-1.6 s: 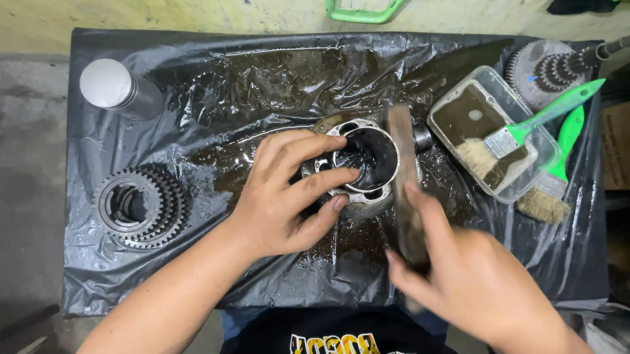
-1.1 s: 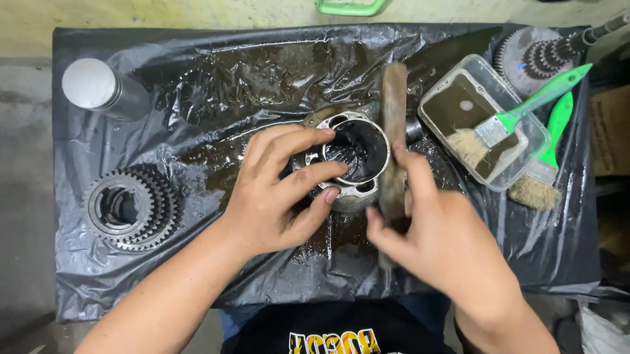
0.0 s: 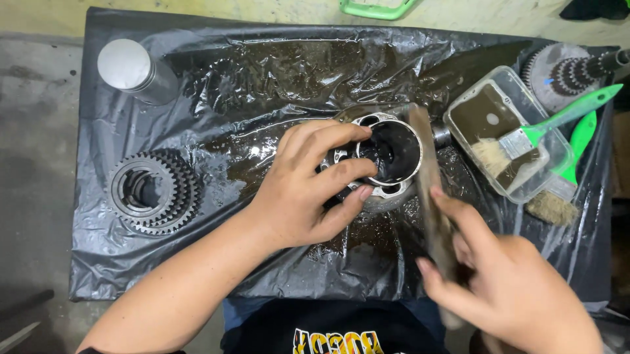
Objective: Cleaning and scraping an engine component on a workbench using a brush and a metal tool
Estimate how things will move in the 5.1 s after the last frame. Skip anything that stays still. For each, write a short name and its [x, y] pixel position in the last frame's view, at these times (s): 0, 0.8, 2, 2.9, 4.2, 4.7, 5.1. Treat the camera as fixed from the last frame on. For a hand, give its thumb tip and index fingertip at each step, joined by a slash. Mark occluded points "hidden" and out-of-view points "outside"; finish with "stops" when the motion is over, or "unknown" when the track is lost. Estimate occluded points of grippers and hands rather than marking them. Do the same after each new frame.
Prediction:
wooden-handled wire brush: [436, 214] [423, 171] [419, 178] [432, 186] [456, 204] [448, 192] [460, 210]
right hand: [425, 272]/[434, 195] [411, 225]/[425, 158] [402, 228]/[422, 171] [433, 230]/[426, 170] [460, 247]/[454, 192] [451, 232]/[446, 173] [467, 250]/[454, 190]

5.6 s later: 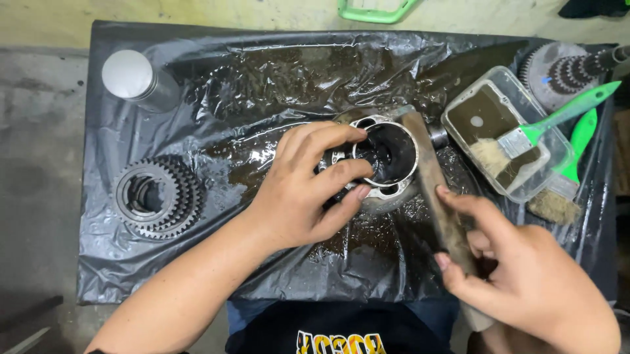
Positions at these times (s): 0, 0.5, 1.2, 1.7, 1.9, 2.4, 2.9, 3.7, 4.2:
wooden-handled wire brush: [443, 218] [441, 215] [419, 168] [420, 175] [439, 224] [455, 235] [444, 231] [417, 172] [425, 158]
right hand: [445, 264]/[441, 200] [438, 264]/[438, 199] [405, 214]/[422, 162] [406, 221]/[426, 168] [432, 276]/[437, 206] [452, 285]/[453, 218] [439, 281]/[442, 211] [407, 222]/[424, 161] [422, 207]/[427, 144]

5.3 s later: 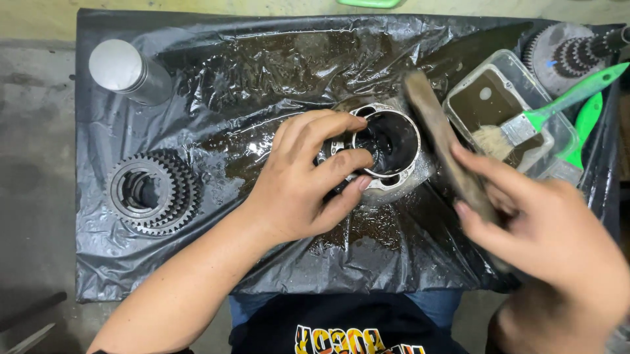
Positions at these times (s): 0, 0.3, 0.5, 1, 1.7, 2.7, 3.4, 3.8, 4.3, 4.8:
wooden-handled wire brush: [458, 172] [449, 177] [450, 167] [441, 178] [471, 198] [470, 205] [428, 151] [455, 194] [462, 196] [467, 195]
right hand: [464, 215]/[455, 152] [447, 221]/[446, 159] [449, 214]/[447, 153] [443, 228]/[441, 167] [471, 243]/[468, 184] [473, 244]/[464, 185] [427, 200]/[428, 136] [457, 237]/[457, 177] [465, 239]/[459, 170] [470, 240]/[458, 173]

